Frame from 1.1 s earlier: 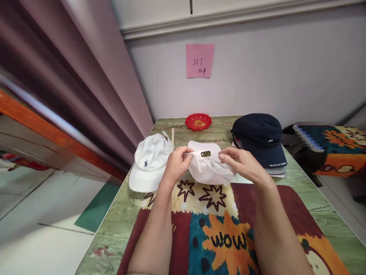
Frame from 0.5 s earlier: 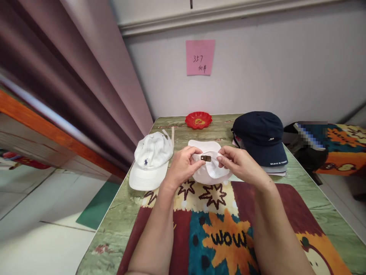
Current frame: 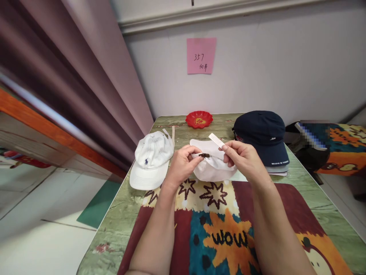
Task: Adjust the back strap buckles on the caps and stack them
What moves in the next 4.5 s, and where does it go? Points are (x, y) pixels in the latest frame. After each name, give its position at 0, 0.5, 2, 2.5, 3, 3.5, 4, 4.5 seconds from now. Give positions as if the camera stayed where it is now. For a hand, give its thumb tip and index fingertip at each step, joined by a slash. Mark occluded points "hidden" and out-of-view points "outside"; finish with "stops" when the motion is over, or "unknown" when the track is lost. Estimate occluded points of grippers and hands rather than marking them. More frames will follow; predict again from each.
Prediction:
left hand: (202, 158)/(202, 156) (208, 157)/(203, 154) (203, 153)/(202, 149) (204, 155)/(200, 149) (203, 155)/(202, 149) (204, 157)/(208, 153) (204, 157)/(208, 153) (200, 155)/(204, 151)
right hand: (221, 146)/(221, 153) (206, 158)/(210, 158) (214, 152)/(216, 161) (210, 151)/(210, 156) (208, 153)/(208, 158) (209, 155)/(211, 161) (214, 156)/(214, 159) (215, 157)/(215, 161)

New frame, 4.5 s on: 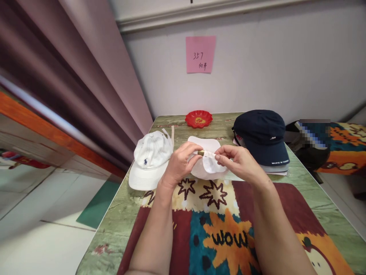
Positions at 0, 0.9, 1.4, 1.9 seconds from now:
left hand: (200, 155)/(203, 151) (206, 158)/(206, 149) (198, 155)/(198, 155) (200, 158)/(199, 159)
right hand: (215, 157)/(215, 160) (209, 157)/(212, 164) (220, 147)/(216, 157) (212, 160)/(211, 163)

